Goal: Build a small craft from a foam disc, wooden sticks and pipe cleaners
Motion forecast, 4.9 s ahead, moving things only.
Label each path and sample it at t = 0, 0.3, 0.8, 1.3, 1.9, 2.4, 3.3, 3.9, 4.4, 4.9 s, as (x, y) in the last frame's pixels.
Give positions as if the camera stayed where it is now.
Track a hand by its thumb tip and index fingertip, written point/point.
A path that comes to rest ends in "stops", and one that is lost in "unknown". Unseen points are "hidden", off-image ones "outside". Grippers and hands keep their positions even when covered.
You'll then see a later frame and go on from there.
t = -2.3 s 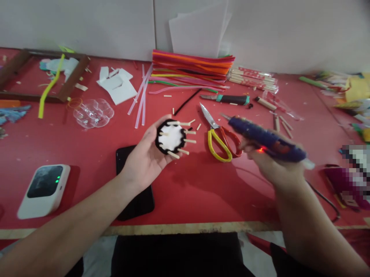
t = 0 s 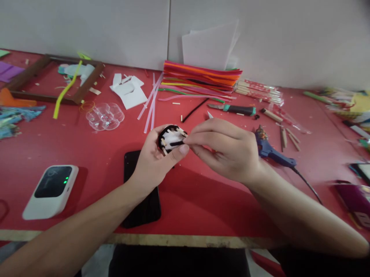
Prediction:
scissors with yellow and red handles: (210, 117) (210, 117) (210, 117) (210, 117) (210, 117) (210, 117) (210, 117) (210, 117) (210, 117) (223, 137)
short black pipe cleaner piece: (178, 143) (177, 143) (178, 141) (178, 142) (177, 146) (177, 146) (179, 146) (179, 146) (177, 133) (171, 124)
left hand: (189, 142)/(173, 129) (190, 146)/(174, 128) (191, 146)/(174, 129) (188, 145)/(173, 130) (189, 148)/(174, 131) (181, 147)/(175, 130) (180, 149)/(176, 131) (181, 147)/(176, 129) (172, 131)/(170, 129) (167, 124)/(170, 132)
right hand: (194, 142)/(184, 148) (192, 142)/(188, 137) (190, 141)/(190, 141) (190, 141)/(200, 145) (192, 148)/(209, 147) (193, 150)/(211, 142) (195, 149)/(211, 136) (194, 149)/(210, 136) (202, 133)/(207, 126) (232, 157)/(235, 156)

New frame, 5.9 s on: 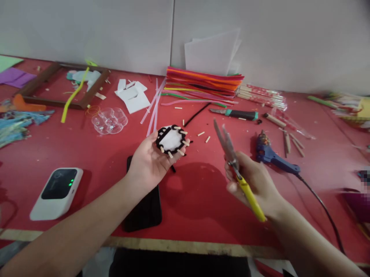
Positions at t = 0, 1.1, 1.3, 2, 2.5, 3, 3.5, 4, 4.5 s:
foam disc with wooden sticks and black trim: (171, 139) (178, 146) stops
scissors with yellow and red handles: (234, 165) (216, 178) (217, 179) (216, 180) (215, 178) (215, 178) (220, 166) stops
short black pipe cleaner piece: (164, 135) (172, 163) (173, 163) (173, 164) (173, 160) (173, 159) (171, 145) (178, 138) (173, 140)
left hand: (159, 131)/(170, 130) (164, 139)/(176, 136) (165, 139)/(177, 136) (165, 139)/(177, 137) (167, 139)/(175, 137) (169, 138)/(177, 137) (159, 133)/(175, 125) (164, 134)/(175, 122) (157, 133)/(171, 124)
right hand: (217, 184)/(232, 176) (206, 183)/(229, 179) (205, 188)/(229, 181) (205, 184)/(226, 185) (203, 183)/(228, 187) (203, 183)/(230, 189) (208, 173)/(236, 179) stops

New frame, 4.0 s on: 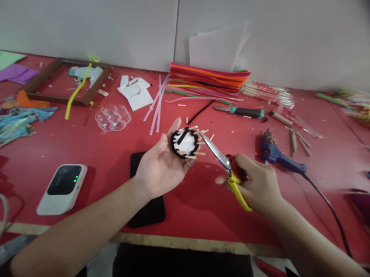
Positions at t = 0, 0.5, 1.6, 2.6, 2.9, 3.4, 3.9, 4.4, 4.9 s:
foam disc with wooden sticks and black trim: (185, 143) (182, 144) (183, 144) (184, 145) (185, 145) (183, 143) (179, 140) (183, 136) (182, 133)
scissors with yellow and red handles: (228, 166) (228, 166) (228, 167) (228, 169) (225, 168) (227, 173) (221, 171) (223, 169) (223, 168)
short black pipe cleaner piece: (182, 136) (177, 138) (179, 133) (177, 143) (176, 144) (173, 143) hidden hidden hidden
left hand: (168, 132)/(180, 119) (161, 131)/(176, 122) (157, 128)/(179, 126) (162, 130)/(179, 131) (163, 132)/(181, 132) (167, 134)/(182, 134) (166, 132)/(173, 131) (175, 132)/(172, 128) (177, 134)/(169, 134)
right hand: (213, 173)/(243, 179) (213, 173)/(243, 179) (213, 174)/(244, 179) (215, 174)/(245, 179) (214, 176)/(240, 179) (211, 186)/(237, 183) (207, 185)/(231, 182) (209, 181)/(234, 180) (210, 181)/(232, 180)

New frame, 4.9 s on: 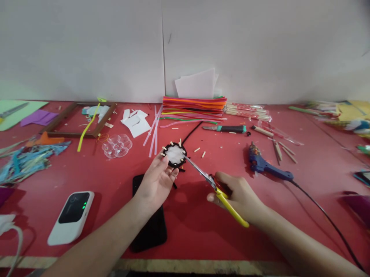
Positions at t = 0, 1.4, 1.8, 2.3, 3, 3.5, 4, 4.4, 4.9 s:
foam disc with wooden sticks and black trim: (175, 155) (175, 152) (173, 152) (175, 152) (175, 155) (175, 155) (177, 157) (181, 164) (180, 170)
scissors with yellow and red handles: (213, 182) (213, 177) (211, 178) (213, 179) (214, 181) (215, 180) (215, 165) (217, 166) (218, 166)
short black pipe cleaner piece: hidden (176, 157) (176, 161) (182, 159) (183, 161) (183, 160) (177, 156) (177, 165) (176, 169)
left hand: (170, 156)/(164, 156) (167, 152)/(169, 157) (173, 160)/(165, 156) (175, 158)/(167, 149) (176, 159)/(167, 159) (175, 158)/(167, 157) (167, 153)/(170, 156) (170, 159)/(180, 160) (169, 151)/(185, 169)
right hand: (202, 196)/(224, 193) (203, 188)/(226, 188) (203, 192)/(223, 187) (203, 192)/(225, 190) (204, 192)/(226, 194) (204, 189)/(226, 191) (216, 173)/(226, 167) (218, 175)/(226, 173) (274, 178)/(267, 168)

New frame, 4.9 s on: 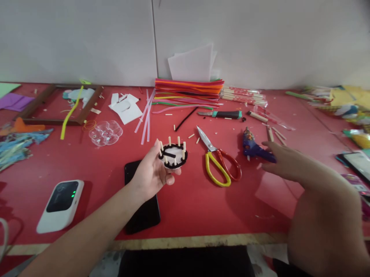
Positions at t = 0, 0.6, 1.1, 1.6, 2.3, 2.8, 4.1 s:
foam disc with wooden sticks and black trim: (173, 155) (180, 155) (172, 147) (170, 149) (171, 150) (171, 150) (169, 147)
blue hot glue gun: (258, 150) (275, 131) (253, 167) (244, 172) (245, 173) (245, 174) (251, 173)
short black pipe cleaner piece: (169, 155) (184, 154) (177, 144) (178, 152) (181, 154) (179, 154) (171, 146)
left hand: (161, 136)/(178, 154) (182, 162)/(180, 141) (169, 153)/(169, 138) (158, 148)/(174, 144) (158, 148)/(176, 134) (157, 148)/(175, 136) (152, 140)/(174, 143)
right hand: (265, 161)/(260, 152) (255, 139)/(255, 134) (230, 172)/(228, 171) (227, 176)/(225, 174) (229, 177)/(226, 176) (228, 177)/(224, 175) (235, 175)/(231, 172)

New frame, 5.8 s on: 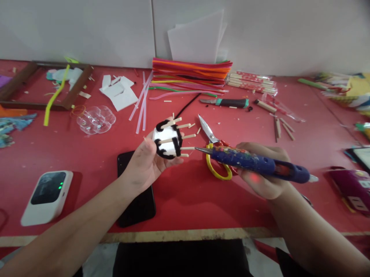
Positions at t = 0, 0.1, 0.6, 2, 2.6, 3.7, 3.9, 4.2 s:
foam disc with wooden sticks and black trim: (167, 140) (168, 140) (167, 140) (169, 140) (152, 128) (163, 133) (166, 137) (166, 138)
blue hot glue gun: (259, 164) (259, 163) (258, 163) (254, 166) (244, 135) (239, 138) (239, 138) hidden
short black pipe cleaner piece: (176, 146) (177, 146) (177, 146) (182, 146) (143, 118) (155, 125) (156, 131) (156, 135)
short black pipe cleaner piece: hidden hidden hidden hidden (176, 135) (186, 124) (198, 99) hidden
left hand: (152, 136)/(173, 125) (152, 136)/(173, 123) (154, 133)/(174, 123) (158, 137)/(170, 121) (127, 114)/(159, 122) (143, 122)/(167, 123) (151, 127)/(162, 123) (140, 118)/(163, 120)
right hand: (239, 168)/(237, 166) (239, 168)/(238, 167) (241, 167)/(238, 166) (241, 168)/(240, 164) (243, 144)/(240, 136) (192, 127)/(191, 128) (209, 111)/(205, 111) (192, 127)/(184, 135)

